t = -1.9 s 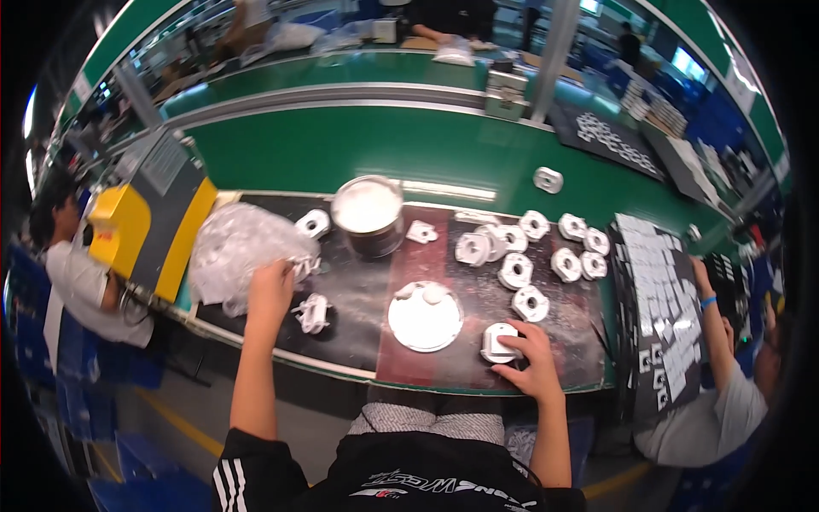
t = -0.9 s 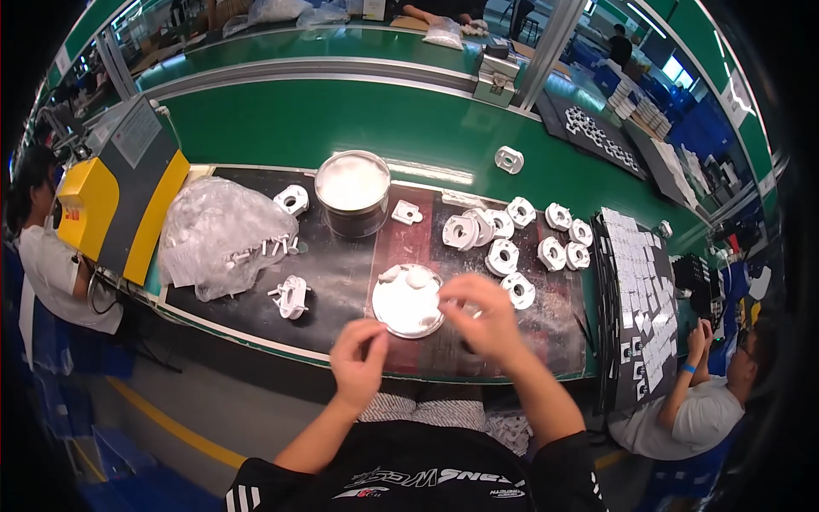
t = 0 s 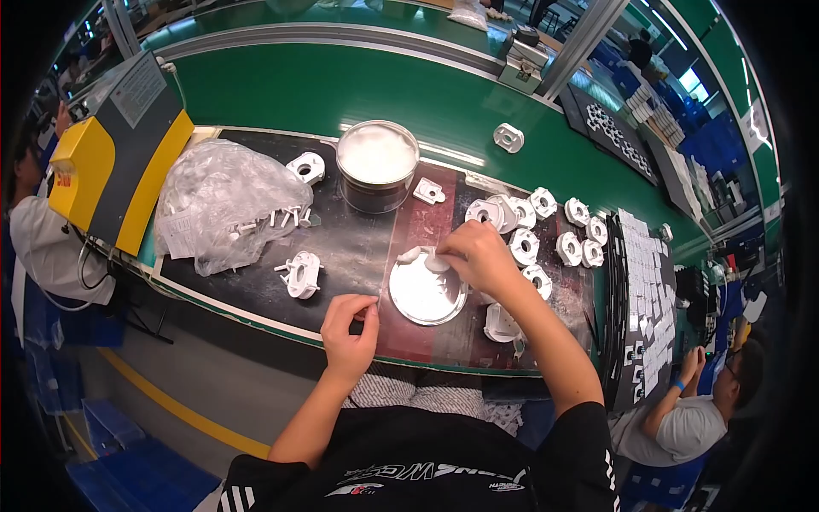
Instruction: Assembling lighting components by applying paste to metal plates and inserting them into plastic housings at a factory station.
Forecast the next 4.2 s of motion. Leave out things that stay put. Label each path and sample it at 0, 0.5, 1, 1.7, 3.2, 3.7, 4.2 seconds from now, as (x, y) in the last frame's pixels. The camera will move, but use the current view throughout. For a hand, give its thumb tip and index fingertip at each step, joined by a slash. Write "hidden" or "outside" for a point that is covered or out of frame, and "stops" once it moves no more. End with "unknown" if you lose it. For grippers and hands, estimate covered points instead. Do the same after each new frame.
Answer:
white plastic pin with round head: (436, 256) (453, 245) (487, 328) (516, 356) (512, 301) (505, 310) (508, 314)
left hand: (373, 308)/(371, 299) (370, 313)/(371, 304) (478, 347)/(481, 345) (500, 370)/(499, 370) (497, 340)/(495, 293) (496, 348)/(496, 301) (499, 353)/(500, 305)
right hand: (446, 260)/(444, 253) (460, 255)/(467, 249) (487, 338)/(497, 331) (523, 345)/(523, 336) (514, 293)/(520, 282) (506, 308)/(509, 301) (516, 306)/(517, 293)

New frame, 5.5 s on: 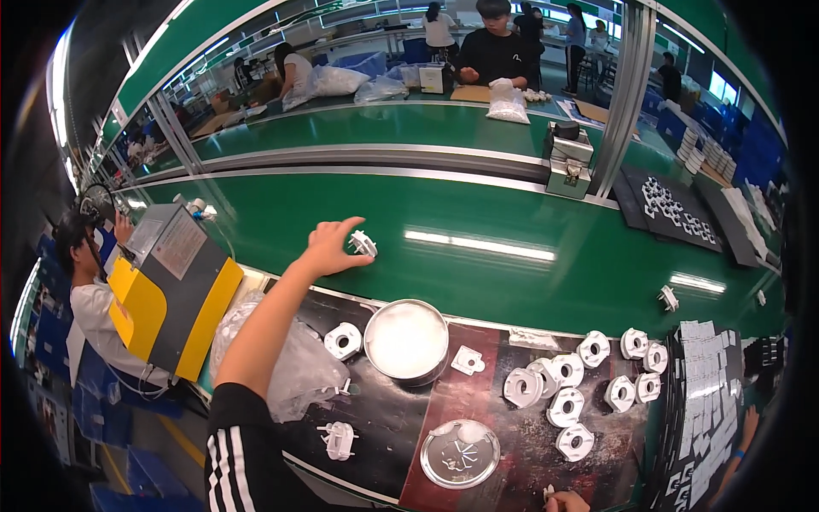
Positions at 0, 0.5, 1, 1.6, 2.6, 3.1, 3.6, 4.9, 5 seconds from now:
white plastic housing: (362, 244) (422, 302) (516, 480) (520, 486) stops
square metal plate with black lens: (683, 497) (683, 497) (683, 497) (683, 494) outside (538, 498) outside outside outside
left hand: (367, 264)/(359, 224) (423, 334)/(420, 272) (492, 495)/(530, 459) outside outside outside/(519, 478) outside/(536, 506) outside outside
right hand: (550, 500)/(552, 498) (540, 500)/(543, 497) (658, 505)/(668, 502) (674, 497)/(695, 484) outside (534, 511)/(551, 483) outside/(550, 503) outside outside

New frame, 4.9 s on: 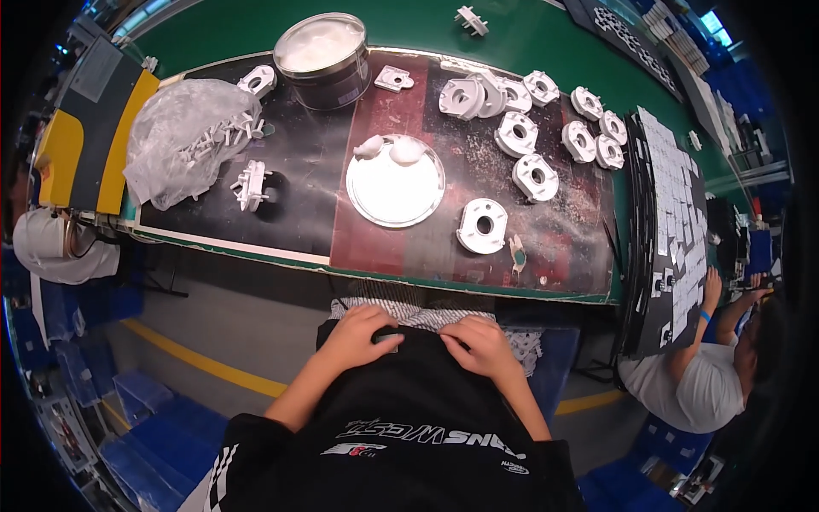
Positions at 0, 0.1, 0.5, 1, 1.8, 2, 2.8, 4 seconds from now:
white plastic housing: (482, 225) (482, 225) (482, 225) (482, 225) (482, 225) (482, 225) (482, 227) (485, 253)
square metal plate with black lens: (386, 338) (386, 345) (383, 346) (439, 334) (467, 297) (479, 304) (485, 226) (488, 251)
left hand: (396, 343)/(395, 329) (389, 354)/(387, 336) (377, 336)/(376, 336) (428, 316)/(438, 324) (450, 299)/(452, 313) (461, 304)/(457, 313) (477, 254)/(473, 200) (479, 281)/(475, 230)
right hand: (446, 337)/(447, 332) (444, 341)/(445, 336) (449, 342)/(446, 335) (437, 361)/(458, 321) (464, 311)/(483, 280) (474, 319)/(490, 293) (491, 252)/(493, 226) (496, 274)/(496, 251)

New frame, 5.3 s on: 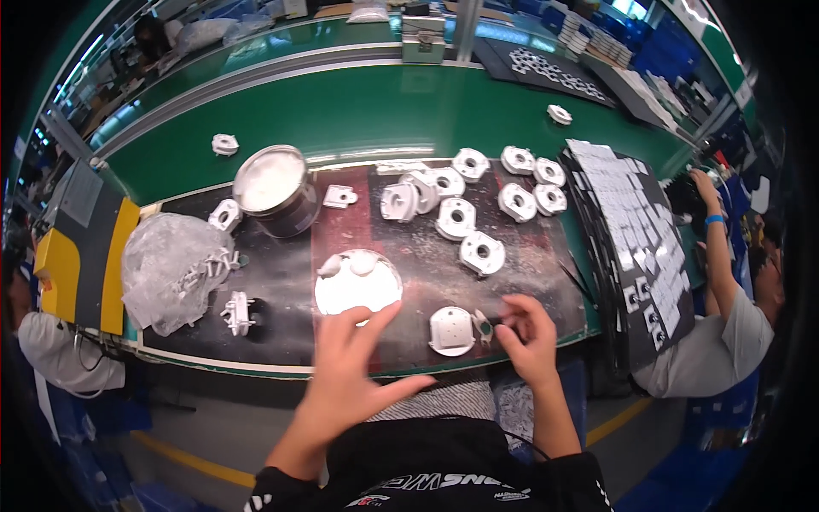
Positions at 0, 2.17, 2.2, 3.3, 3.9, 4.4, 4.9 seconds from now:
white plastic housing: (452, 330) (452, 330) (452, 330) (462, 337) (473, 326) (467, 322) (460, 324)
square metal plate with black lens: (452, 330) (452, 330) (452, 330) (463, 334) (476, 323) (472, 320) (464, 322)
white plastic housing: (224, 145) (437, 214) (453, 211) (483, 206) stops
white plastic housing: (559, 114) (517, 156) (528, 165) (541, 253) stops
left hand: (415, 377)/(387, 310) (423, 259)/(438, 181) (444, 247)/(455, 175) (440, 436)/(445, 424) (393, 390)/(395, 379) (221, 329)/(209, 310) (230, 315)/(226, 306)
right hand: (495, 330)/(504, 301) (511, 167)/(518, 120) (515, 186)/(521, 136) (463, 367)/(474, 297) (473, 351)/(484, 298) (477, 339)/(485, 301) (467, 339)/(474, 308)

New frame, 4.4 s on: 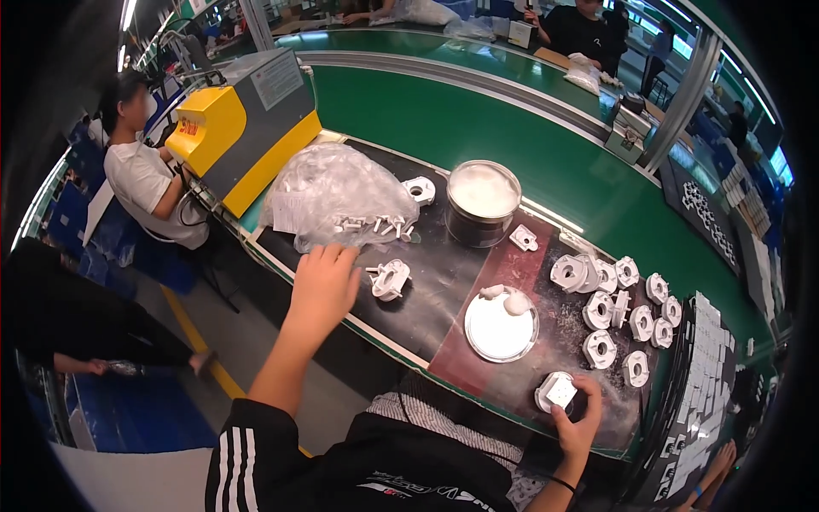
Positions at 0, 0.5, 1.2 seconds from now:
left hand: (357, 277)/(357, 255) (365, 269)/(367, 260) (467, 384)/(473, 373)

